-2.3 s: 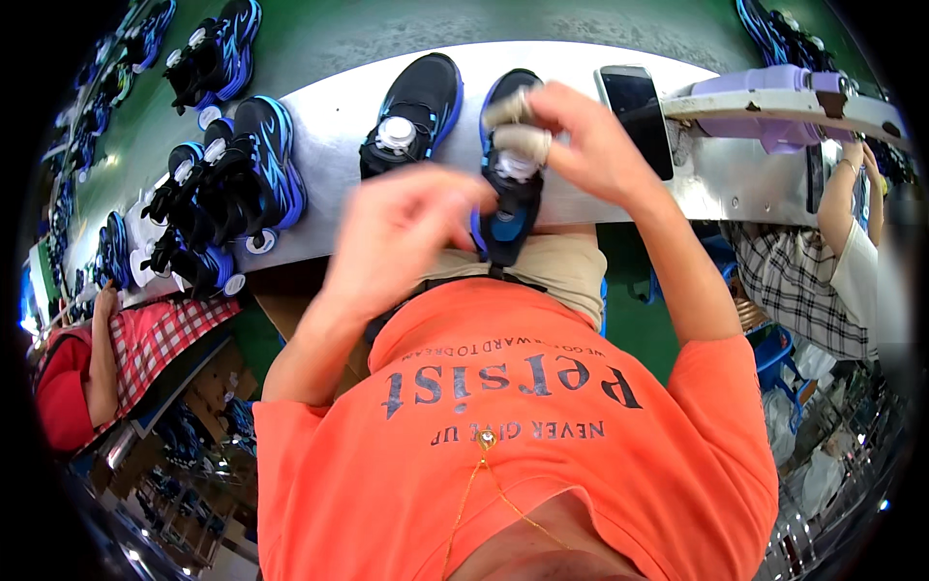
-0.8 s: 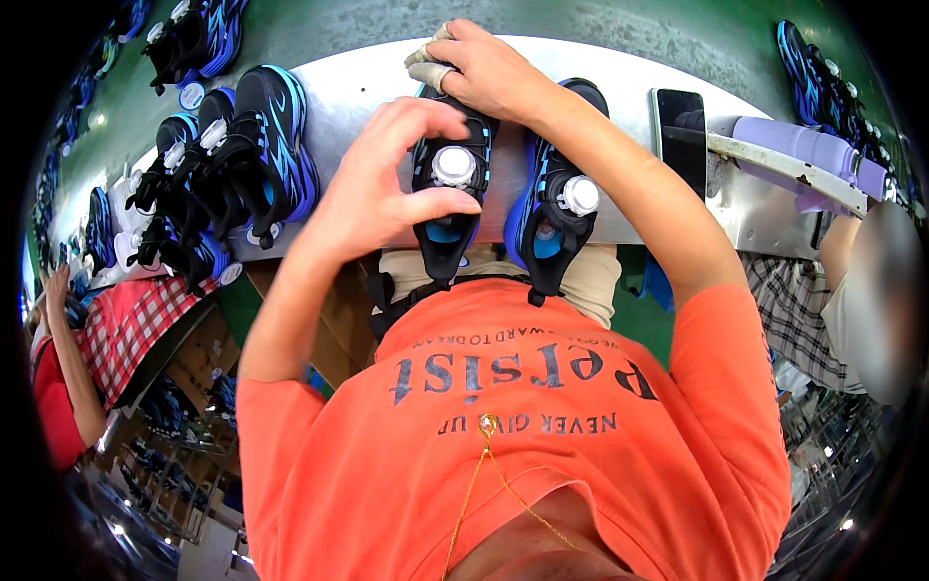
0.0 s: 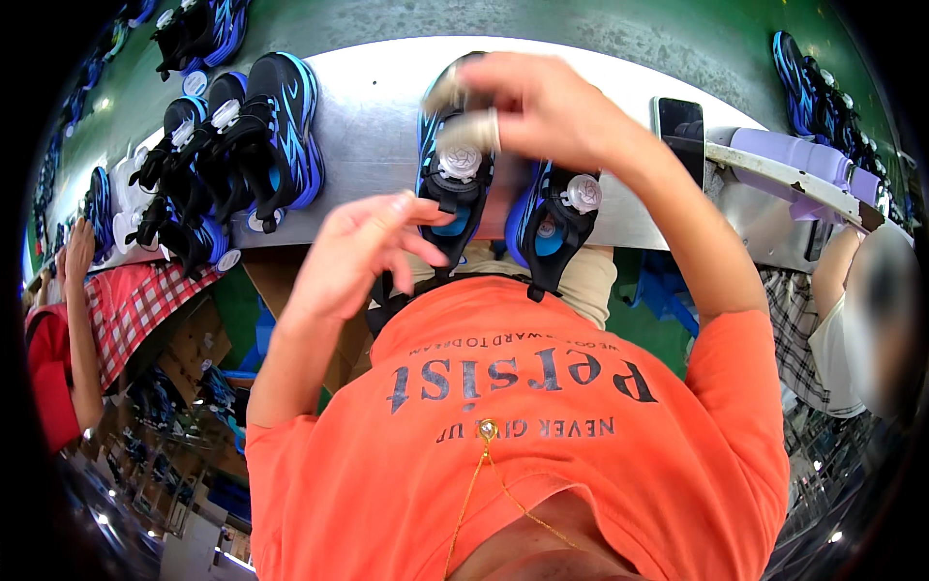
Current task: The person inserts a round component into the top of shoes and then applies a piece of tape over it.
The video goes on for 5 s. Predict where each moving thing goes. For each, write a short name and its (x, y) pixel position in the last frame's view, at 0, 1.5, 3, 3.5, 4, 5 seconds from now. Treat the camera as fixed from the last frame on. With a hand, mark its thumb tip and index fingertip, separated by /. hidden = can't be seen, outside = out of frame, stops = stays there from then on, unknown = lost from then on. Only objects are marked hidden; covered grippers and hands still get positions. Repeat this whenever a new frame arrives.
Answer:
black and blue dial sneaker: (456, 167) (477, 163) outside stops
black and blue dial sneaker: (820, 99) (820, 99) (485, 157) (492, 174) (498, 171) (507, 178)
left hand: (403, 189)/(432, 205) (417, 194)/(438, 192) (409, 164)/(403, 139) (458, 151)/(454, 144) (470, 153)/(460, 156) (497, 206)/(500, 212)
right hand: (459, 126)/(446, 98) (531, 175)/(505, 122) (567, 176)/(547, 140) (533, 194)/(508, 150) (539, 177)/(508, 145) (515, 191)/(509, 144)

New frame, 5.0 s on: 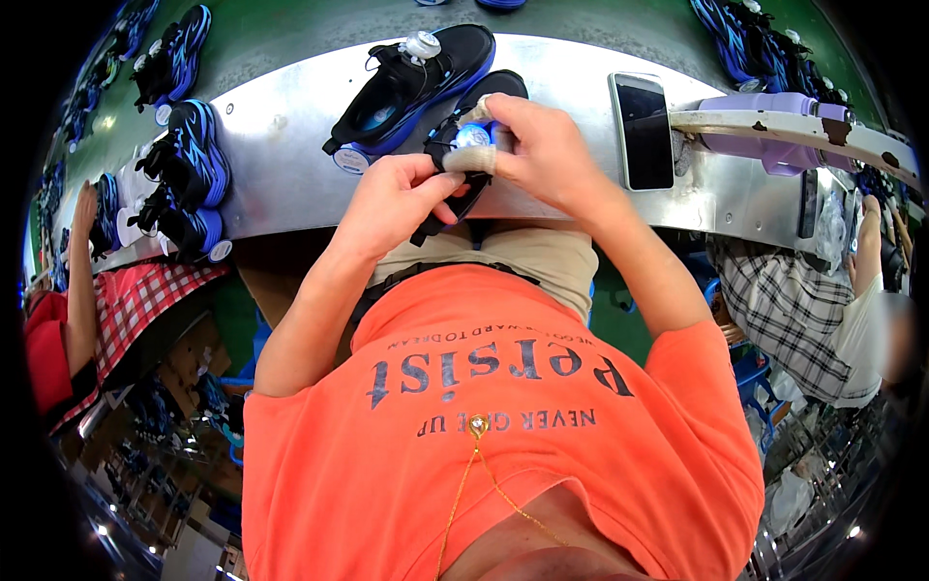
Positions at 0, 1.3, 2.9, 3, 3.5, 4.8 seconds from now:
black and blue dial sneaker: (411, 87) (411, 87) (407, 139) (402, 148) (410, 140) (421, 142)
black and blue dial sneaker: (467, 153) (495, 150) (560, 97) stops
left hand: (458, 178)/(464, 186) (472, 188)/(480, 203) (383, 132)/(384, 127) (381, 129)/(383, 127) (399, 169)/(389, 177) (418, 183)/(406, 188)
right hand: (473, 161)/(465, 119) (488, 169)/(477, 135) (438, 150)/(403, 110) (433, 156)/(398, 117) (435, 162)/(407, 120) (435, 157)/(426, 119)

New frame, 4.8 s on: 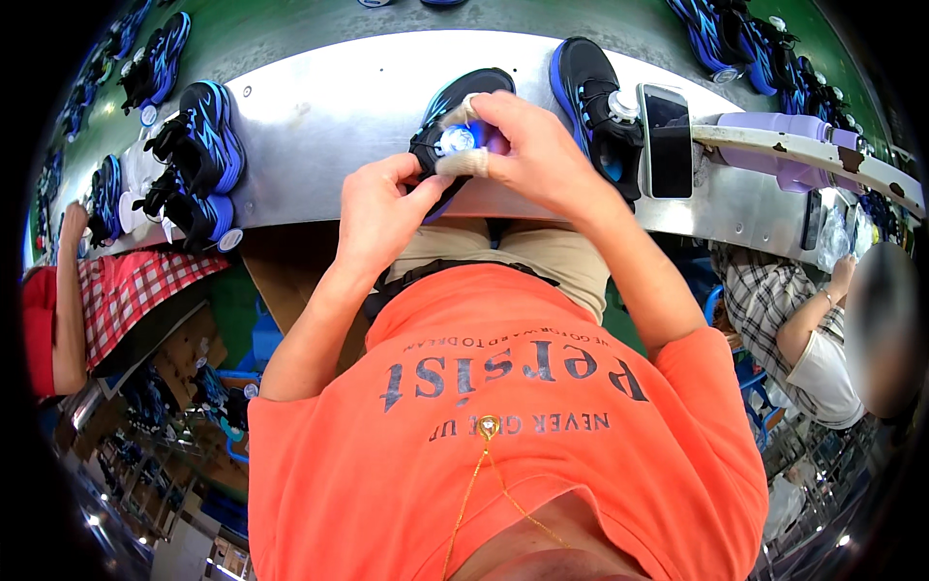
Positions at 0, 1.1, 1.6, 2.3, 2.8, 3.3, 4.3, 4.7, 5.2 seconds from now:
black and blue dial sneaker: (454, 138) (452, 170) (450, 183) (492, 91) outside stops
black and blue dial sneaker: (595, 113) (595, 113) (595, 113) (572, 108) outside stops
black and blue dial sneaker: (700, 32) (700, 32) (700, 32) (700, 32) (700, 32) (693, 9) (437, 91) (458, 94) (458, 94)
black and blue dial sneaker: (736, 39) (736, 39) (736, 39) (736, 39) (736, 39) (746, 21) (577, 147) (551, 161) (571, 173)
left hand: (441, 180)/(426, 185) (441, 180)/(421, 196) (455, 159)/(475, 137) (570, 183)/(554, 162) outside (471, 96)/(486, 79) (391, 107)/(402, 85) (465, 152)/(465, 128) (505, 128)/(499, 125)
right hand: (462, 155)/(454, 115) (499, 108)/(488, 78) (470, 94)/(458, 74) (618, 130)/(608, 101) (704, 37)/(727, 32) (703, 36)/(717, 40) (485, 206)/(468, 183) (548, 143)/(514, 94) (557, 179)/(541, 143)

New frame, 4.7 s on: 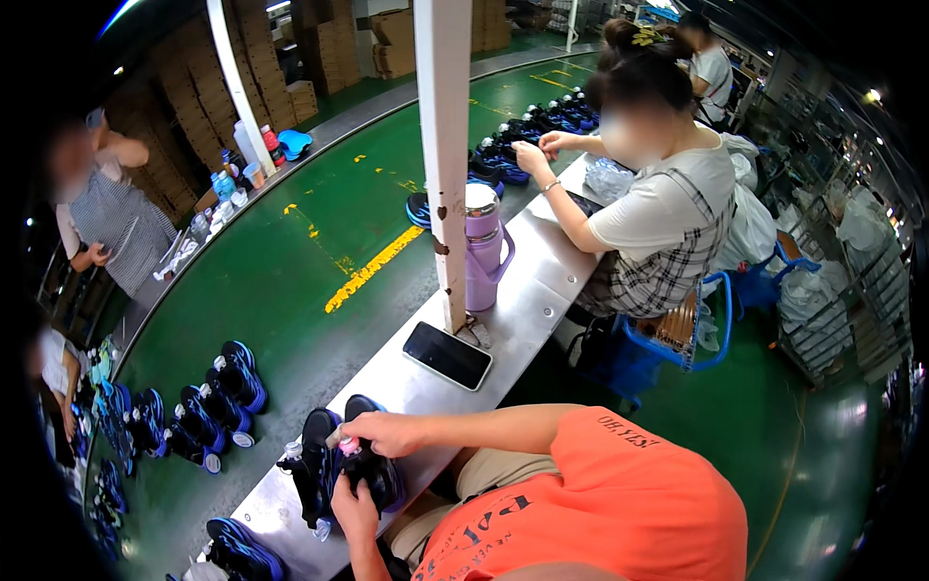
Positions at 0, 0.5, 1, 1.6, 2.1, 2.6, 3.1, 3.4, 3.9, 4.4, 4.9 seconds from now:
black and blue dial sneaker: (315, 465) (315, 465) (315, 465) (315, 465) (321, 462) (344, 461) (345, 469) (345, 470) (348, 469) (347, 474) (356, 471)
black and blue dial sneaker: (372, 458) (382, 454) (372, 450) (373, 453) (380, 463) (380, 463) (380, 463) (380, 463) (380, 463) (380, 463) (391, 456)
left hand: (361, 483)/(350, 471) (360, 455)/(360, 454) (398, 459)/(404, 471) (393, 461)/(405, 464) (308, 485)/(300, 481) (337, 469)/(333, 465) (349, 474)/(359, 480) (355, 479)/(366, 482) (358, 479)/(365, 486) (356, 482)/(366, 487) (367, 467)/(351, 451)
right hand: (374, 444)/(332, 444) (405, 450)/(370, 449) (392, 444)/(376, 436) (396, 445)/(381, 429) (330, 401)/(311, 403) (348, 466)/(319, 447) (358, 467)/(326, 462) (344, 470)/(339, 456) (347, 464)/(344, 447) (348, 474)/(334, 464) (395, 457)/(370, 445)

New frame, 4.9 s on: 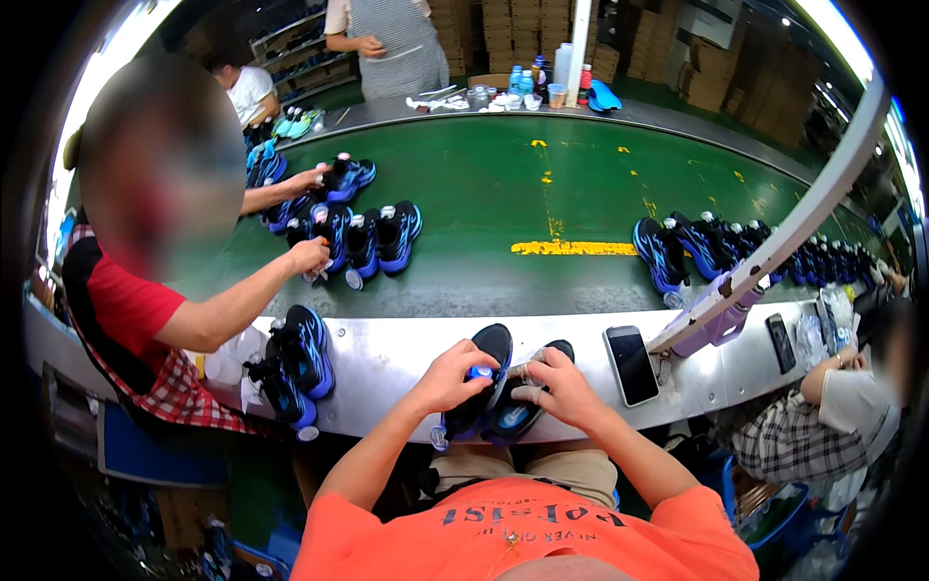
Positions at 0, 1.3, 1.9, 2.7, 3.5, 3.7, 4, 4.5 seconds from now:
black and blue dial sneaker: (476, 382) (481, 374) (481, 374) (481, 374) (485, 400) stops
black and blue dial sneaker: (525, 395) (532, 386) (531, 390) (532, 399) (542, 417) stops
left hand: (490, 386)/(491, 365) (529, 402)/(535, 409) (531, 404)/(539, 411) (515, 408)/(516, 403) (491, 392)/(486, 362) (494, 401)/(497, 376) (485, 402)/(486, 369) (484, 408)/(497, 387)
right hand: (521, 398)/(513, 374) (533, 393)/(525, 372) (539, 396)/(525, 375) (536, 362)/(528, 352) (467, 350)/(459, 337) (469, 352)/(461, 339) (466, 350)/(460, 338) (469, 345)/(462, 329)

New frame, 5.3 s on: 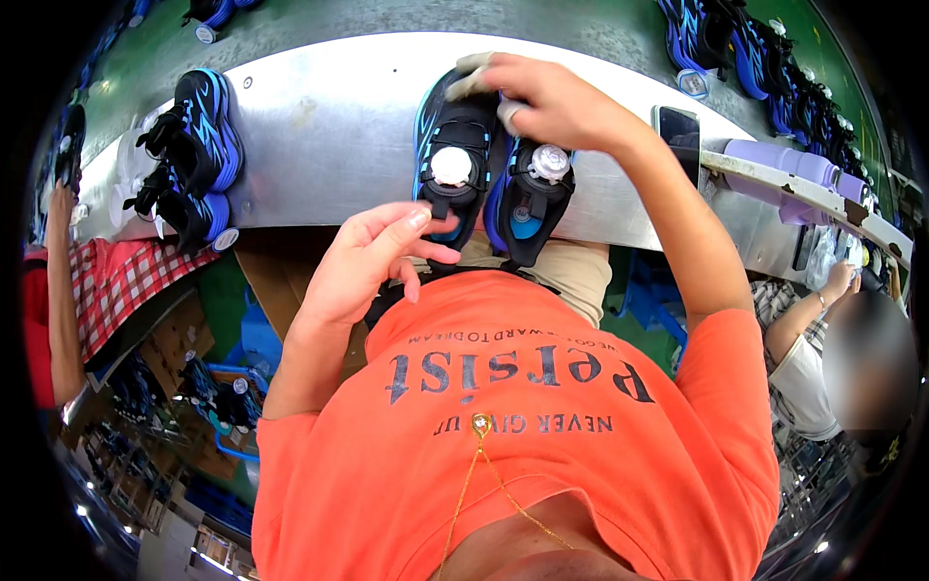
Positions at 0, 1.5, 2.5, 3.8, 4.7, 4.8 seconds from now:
black and blue dial sneaker: (453, 163) (403, 156) outside outside stops
black and blue dial sneaker: (534, 189) (534, 189) outside outside stops
black and blue dial sneaker: (685, 35) (685, 35) (685, 35) (442, 74) stops
black and blue dial sneaker: (717, 36) (717, 36) (717, 36) (573, 142) (548, 169) (556, 175)
left hand: (418, 208)/(440, 215) (428, 195)/(449, 197) (380, 1)/outside (393, 103)/(400, 72) (484, 116)/(479, 113) (497, 137)/(487, 147)
right hand: (517, 112)/(459, 91) (463, 177)/(430, 154) (649, 36)/(664, 19) (460, 210)/(454, 169) (533, 182)/(521, 140) (537, 178)/(525, 133)

